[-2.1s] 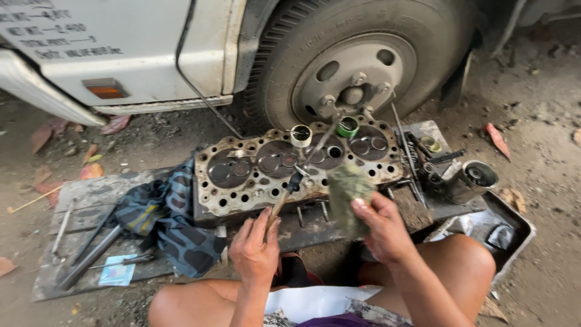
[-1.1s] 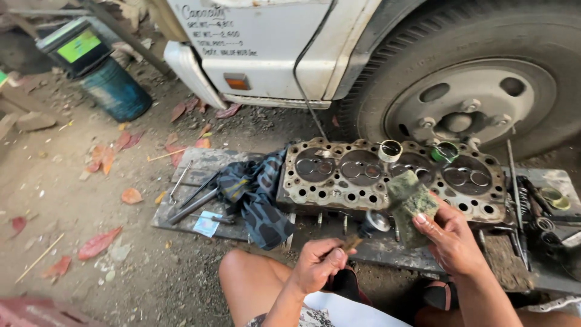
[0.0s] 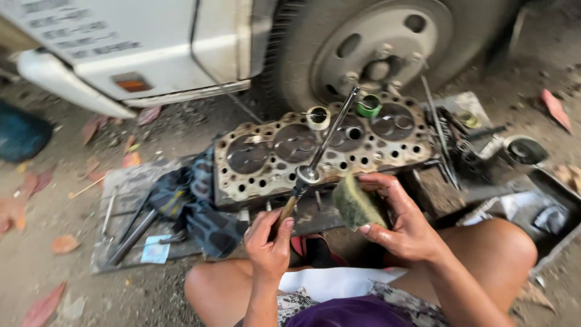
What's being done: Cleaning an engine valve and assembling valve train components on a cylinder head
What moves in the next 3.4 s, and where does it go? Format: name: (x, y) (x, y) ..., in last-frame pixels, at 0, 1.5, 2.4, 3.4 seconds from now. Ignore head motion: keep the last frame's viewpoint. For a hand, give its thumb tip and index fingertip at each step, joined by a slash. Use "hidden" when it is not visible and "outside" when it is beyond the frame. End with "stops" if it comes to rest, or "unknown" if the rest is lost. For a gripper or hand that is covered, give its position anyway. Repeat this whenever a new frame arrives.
engine valve on wooden-handled suction lapping tool: (307, 177) (345, 195) (327, 191) hidden
dirty green-yellow sponge: (358, 205) (360, 232) (518, 232) hidden
left hand: (292, 220)/(285, 210) (305, 217)/(295, 213) (309, 219)/(298, 212) (158, 280)/(158, 278)
right hand: (366, 231)/(363, 181) (373, 257)/(360, 206) (540, 212)/(570, 211) unknown

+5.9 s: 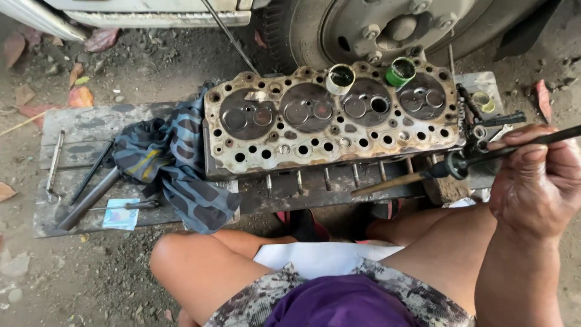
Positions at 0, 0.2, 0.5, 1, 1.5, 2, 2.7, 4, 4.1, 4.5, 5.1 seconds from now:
engine valve on wooden-handled suction lapping tool: (455, 165) (478, 143) (491, 75) (474, 70) (472, 87) (479, 88) (483, 87) (474, 89) (474, 89) (473, 87) (487, 106)
thin small applicator stick: hidden hidden hidden hidden (398, 72) (394, 73) (382, 74) (398, 62) (399, 62) (392, 66) (450, 96)
right hand: (541, 151)/(525, 152) outside/(559, 132) outside (548, 11)/(525, 22) (514, 34)/(495, 40) (507, 38)/(490, 46) (506, 37)/(491, 45) (504, 37)/(486, 42) (504, 37)/(486, 42) (504, 35)/(486, 40) (525, 52)/(495, 66)

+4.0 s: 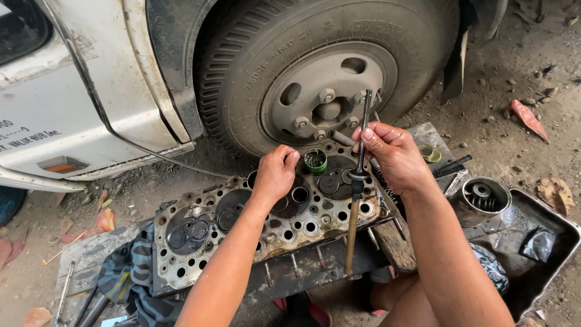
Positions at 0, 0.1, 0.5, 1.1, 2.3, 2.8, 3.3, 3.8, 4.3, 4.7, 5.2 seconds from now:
engine valve on wooden-handled suction lapping tool: (359, 176) (358, 176) (357, 175) (346, 207) outside outside outside outside outside outside outside
thin small applicator stick: (306, 155) (306, 155) (306, 156) (307, 208) outside outside outside outside (261, 325) stops
left hand: (295, 155)/(297, 159) (295, 155)/(297, 159) (294, 153)/(301, 163) (293, 209)/(298, 215) outside outside outside outside outside stops
right hand: (364, 131)/(355, 136) (364, 131)/(355, 135) (364, 130)/(354, 134) (355, 160)/(343, 171) (274, 292)/(273, 299) (275, 289)/(271, 296) (273, 286)/(267, 292) (272, 285)/(265, 293) (274, 289)/(265, 294) (274, 289)/(263, 295) (276, 291)/(272, 290)

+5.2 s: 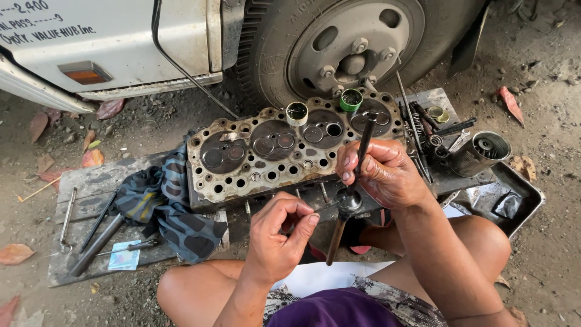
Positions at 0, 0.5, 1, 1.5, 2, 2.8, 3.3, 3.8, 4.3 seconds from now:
engine valve on wooden-handled suction lapping tool: (348, 201) (348, 198) (410, 144) (379, 125) (371, 121) (379, 122) (366, 125) (368, 123) (371, 122)
thin small applicator stick: (326, 207) (332, 212) (356, 99) hidden hidden (350, 100) stops
left hand: (316, 219)/(309, 217) (322, 222)/(316, 220) (346, 103)/(340, 105) (346, 102)/(345, 102) (344, 99)/(345, 98) (342, 98)/(337, 102) (342, 100)/(337, 105) (341, 100)/(334, 105) (340, 95)/(331, 106)
right hand: (364, 163)/(353, 168) (364, 164)/(354, 166) (439, 95)/(430, 97) (394, 86)/(386, 89) (387, 81)/(379, 84) (395, 83)/(388, 86) (380, 88)/(372, 90) (383, 85)/(374, 87) (387, 83)/(378, 87)

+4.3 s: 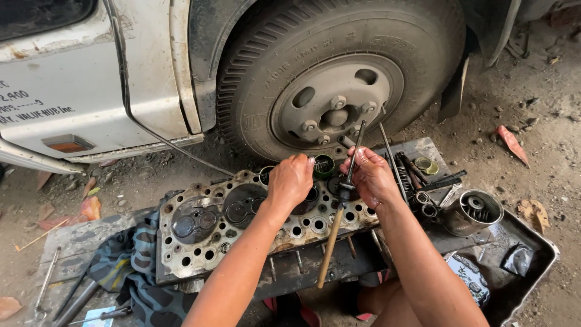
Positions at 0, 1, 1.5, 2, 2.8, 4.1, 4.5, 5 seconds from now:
engine valve on wooden-handled suction lapping tool: (346, 188) (343, 188) (344, 187) (345, 215) (310, 291) (302, 295) stops
thin small applicator stick: (318, 163) (318, 164) (314, 166) (309, 221) (283, 315) (282, 306) (285, 311) (285, 310)
left hand: (311, 162)/(304, 170) (313, 161)/(307, 176) (307, 158)/(311, 172) (297, 217)/(303, 227) outside (274, 319)/(266, 325) stops
right hand: (359, 149)/(351, 151) (357, 150)/(348, 151) (358, 149)/(350, 151) (360, 170)/(349, 174) (303, 257)/(310, 247) (298, 257)/(307, 249) (298, 256)/(310, 246) (301, 255)/(312, 246)

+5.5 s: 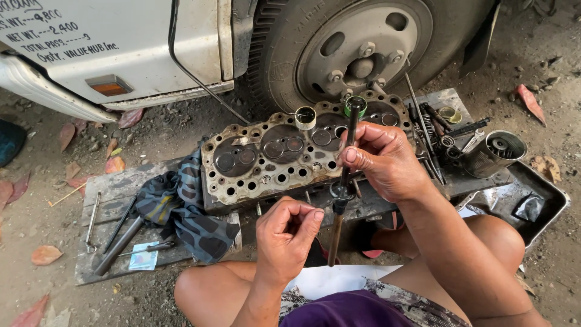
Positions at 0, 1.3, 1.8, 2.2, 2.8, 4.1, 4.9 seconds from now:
right hand: (346, 157)/(346, 148) (346, 153)/(340, 151) (344, 154)/(336, 154) stops

